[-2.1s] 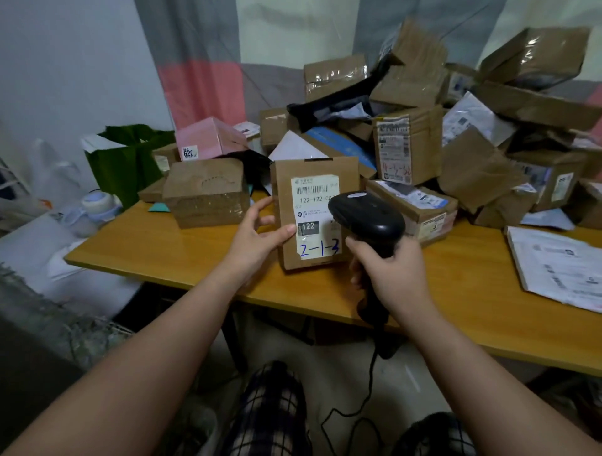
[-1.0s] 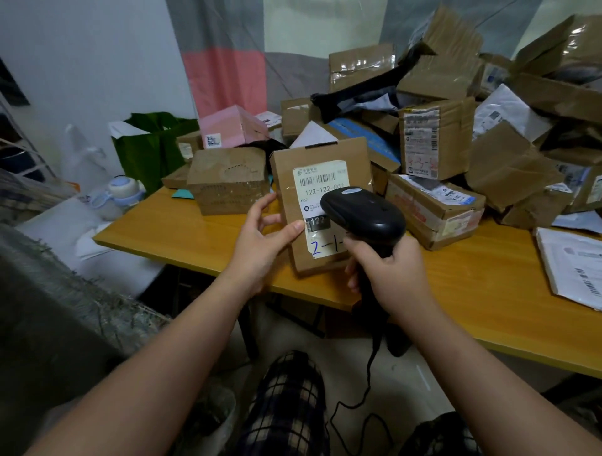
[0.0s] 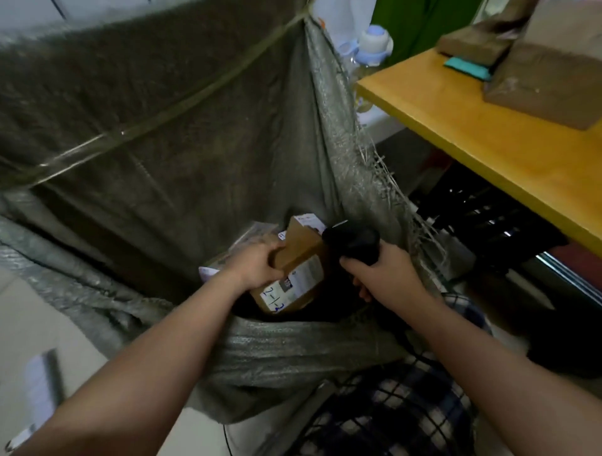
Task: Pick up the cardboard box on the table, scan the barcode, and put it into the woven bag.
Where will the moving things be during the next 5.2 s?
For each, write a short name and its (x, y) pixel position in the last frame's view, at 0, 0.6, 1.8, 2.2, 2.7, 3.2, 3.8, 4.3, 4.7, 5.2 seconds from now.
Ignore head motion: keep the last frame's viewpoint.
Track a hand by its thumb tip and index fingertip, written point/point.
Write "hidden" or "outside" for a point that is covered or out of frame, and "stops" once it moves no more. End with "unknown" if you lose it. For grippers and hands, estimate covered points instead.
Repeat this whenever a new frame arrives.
black barcode scanner: (353, 244) (490, 227) hidden hidden outside outside outside outside outside (353, 241)
flat cardboard box marked 2-1-2 in blue: (290, 271) (314, 284) stops
small cardboard box with red handwriting: hidden hidden outside hidden outside outside outside outside outside (284, 241)
left hand: (284, 274)/(285, 239) (419, 203)/(418, 179) outside outside outside outside outside outside outside (280, 242)/(263, 210)
right hand: (341, 259)/(351, 263) (465, 231)/(474, 238) outside outside outside outside outside outside outside (339, 255)/(356, 267)

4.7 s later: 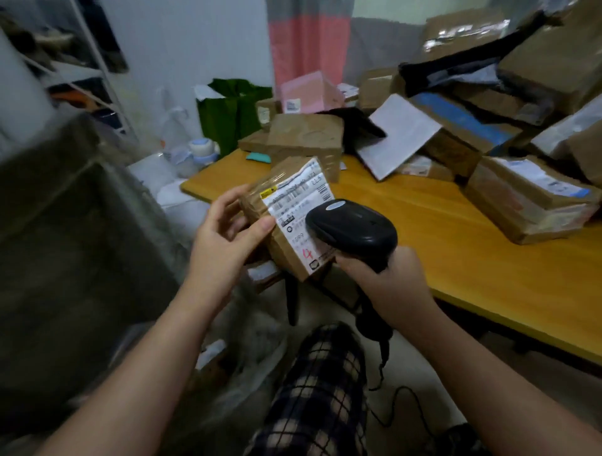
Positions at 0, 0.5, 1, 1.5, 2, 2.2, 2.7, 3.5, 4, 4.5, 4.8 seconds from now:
black barcode scanner: (357, 240) (183, 319) (207, 324) (341, 256) outside outside (599, 198) (583, 197) (501, 187) (478, 186) (491, 187)
small cardboard box with red handwriting: (293, 218) (117, 345) (155, 336) (169, 322) hidden hidden hidden hidden hidden hidden hidden
cardboard box with blue-and-white label and pink tape: (529, 197) (529, 197) (529, 197) (529, 197) (529, 197) (534, 189) (491, 194) (424, 216) (419, 187) (409, 186) (395, 170)
left hand: (271, 222)/(254, 188) (125, 346)/(102, 322) (173, 341)/(159, 323) (280, 251)/(276, 238) (509, 209)/(497, 178) (558, 227)/(546, 186) (487, 211)/(489, 168) (449, 191)/(435, 155) (424, 197)/(406, 185) (402, 197)/(394, 191) (398, 173)/(379, 171)
right hand: (333, 255)/(346, 262) (174, 337)/(192, 342) (194, 337)/(211, 337) (322, 262)/(336, 277) (580, 215)/(589, 233) outside (569, 187)/(569, 187) (551, 184)/(546, 197) (463, 191)/(480, 172) (450, 193)/(453, 180) (457, 192)/(463, 194)

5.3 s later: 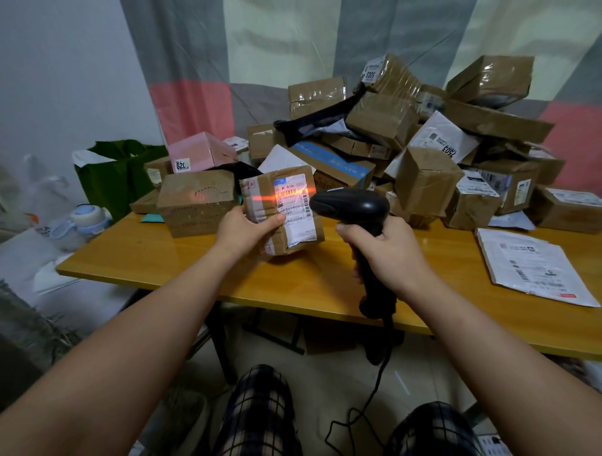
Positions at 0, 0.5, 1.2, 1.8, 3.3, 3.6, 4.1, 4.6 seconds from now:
black barcode scanner: (358, 218) (344, 230) (90, 403) (160, 399) (464, 188) (507, 185) (489, 207) (421, 203)
cardboard box with blue-and-white label and pink tape: (282, 211) (269, 219) (9, 421) (108, 430) hidden hidden hidden hidden
taped cardboard box with blue scribble on label: (427, 181) (427, 181) (427, 181) (427, 181) (427, 181) (429, 173) (401, 193) (350, 224)
left hand: (281, 216)/(265, 210) (267, 229)/(246, 220) outside (120, 426)/(95, 430) (409, 193)/(391, 167) (462, 183)/(434, 159) (381, 192)/(365, 179) (358, 199)/(342, 167)
right hand: (336, 224)/(341, 234) (321, 236)/(331, 254) (68, 432)/(87, 431) (149, 420)/(163, 422) (442, 186)/(446, 201) (487, 181)/(487, 194) (467, 201)/(466, 215) (394, 206)/(402, 196)

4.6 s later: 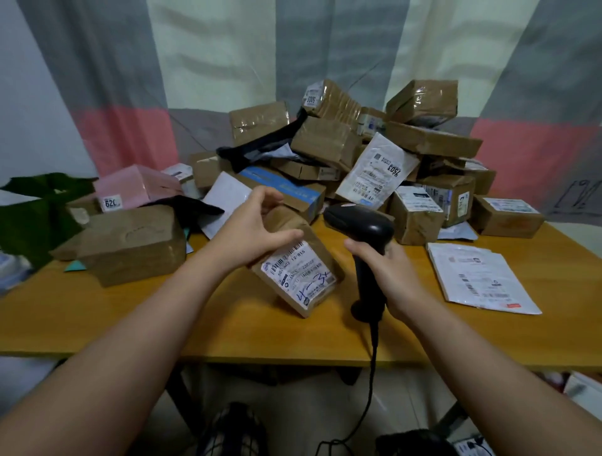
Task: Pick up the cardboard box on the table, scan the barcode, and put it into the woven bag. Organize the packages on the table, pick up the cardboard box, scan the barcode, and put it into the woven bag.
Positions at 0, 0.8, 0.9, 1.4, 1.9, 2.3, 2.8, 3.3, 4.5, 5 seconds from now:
black barcode scanner: (365, 235) (368, 255) (368, 253) (353, 243) (360, 243) (362, 245) (332, 257) (39, 416) (57, 452) (281, 293)
taped cardboard box with blue scribble on label: (296, 260) (305, 260) (293, 249) (291, 240) (283, 235) (281, 233) (269, 245) outside outside hidden
left hand: (302, 233)/(284, 199) (295, 286)/(273, 250) (290, 272)/(269, 248) (290, 257)/(267, 236) (286, 250)/(261, 233) (286, 249)/(257, 229) (271, 265)/(233, 240) outside outside (215, 294)/(203, 264)
right hand: (339, 238)/(345, 229) (347, 249)/(345, 256) (343, 250)/(347, 270) (328, 249)/(344, 265) (336, 249)/(344, 263) (340, 250)/(351, 270) (310, 266)/(322, 282) (5, 454)/outside outside (259, 303)/(272, 316)

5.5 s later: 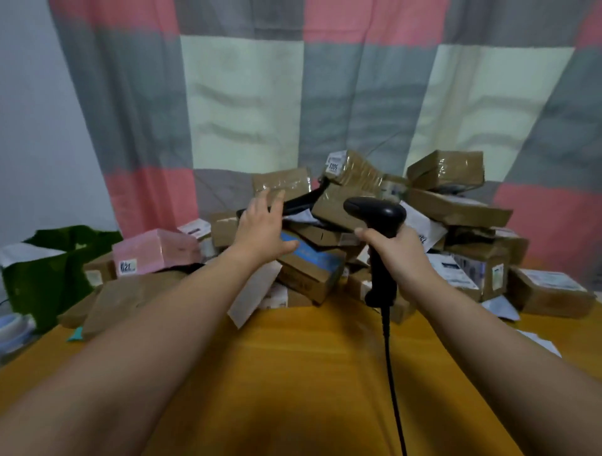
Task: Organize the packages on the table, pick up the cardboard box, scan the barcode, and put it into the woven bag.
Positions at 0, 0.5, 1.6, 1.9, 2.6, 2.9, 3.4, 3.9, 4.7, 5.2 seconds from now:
black barcode scanner: (379, 224) (351, 191) (391, 217) (438, 242) (470, 334) (437, 334) (410, 342) outside (537, 172) (573, 172)
cardboard box printed MAKE LIFE EASY: (282, 184) (293, 178) (269, 152) (289, 172) (349, 312) (352, 330) (310, 340) hidden hidden hidden
black plastic mailer: (299, 202) (305, 195) (303, 171) (338, 201) (396, 355) (366, 413) stops
white plastic mailer: (303, 217) (303, 217) (318, 196) (360, 230) (402, 387) (416, 439) stops
plain brown cardboard box: (339, 209) (332, 207) (352, 230) (366, 248) (386, 279) (387, 278) (418, 321) stops
long flat cardboard box with white label: (457, 209) (457, 209) (457, 209) (457, 209) (457, 209) (457, 209) (457, 209) (457, 209) (493, 225) (491, 218)
taped cardboard box labelled 507G: (446, 171) (446, 171) (446, 171) (446, 171) (446, 171) (446, 171) (446, 171) (446, 171) (492, 185) (513, 170)
ribbed tape-wrapped cardboard box: (354, 171) (354, 171) (369, 180) (384, 193) (394, 252) stops
left hand: (300, 240)/(281, 187) (294, 216)/(301, 164) (274, 193)/(249, 123) (304, 222)/(260, 138) (343, 371)/(335, 290) (376, 381)/(346, 309) (304, 347)/(300, 307) (488, 208)/(437, 207) (460, 196)/(438, 191) (465, 183)/(449, 168)
right hand: (354, 228)/(362, 230) (341, 198)/(350, 197) (372, 216)/(378, 210) (417, 238)/(423, 237) (449, 332)/(443, 327) (417, 332)/(408, 332) (384, 338)/(388, 339) outside (521, 168)/(510, 181) (558, 170)/(538, 176)

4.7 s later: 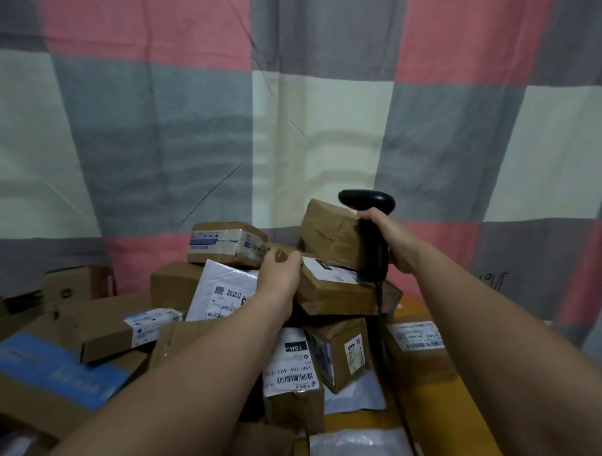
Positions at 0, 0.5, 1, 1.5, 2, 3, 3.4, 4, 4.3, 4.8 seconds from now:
black barcode scanner: (372, 216) (392, 220) (14, 423) outside outside hidden hidden hidden hidden hidden
long flat cardboard box with white label: (340, 285) (314, 287) outside outside outside stops
taped cardboard box labelled 507G: (334, 233) (336, 218) (89, 318) outside outside hidden hidden hidden hidden hidden
left hand: (295, 253)/(278, 246) (268, 245)/(254, 223) outside outside outside unknown
right hand: (352, 213)/(349, 227) (375, 219)/(361, 226) outside outside outside unknown

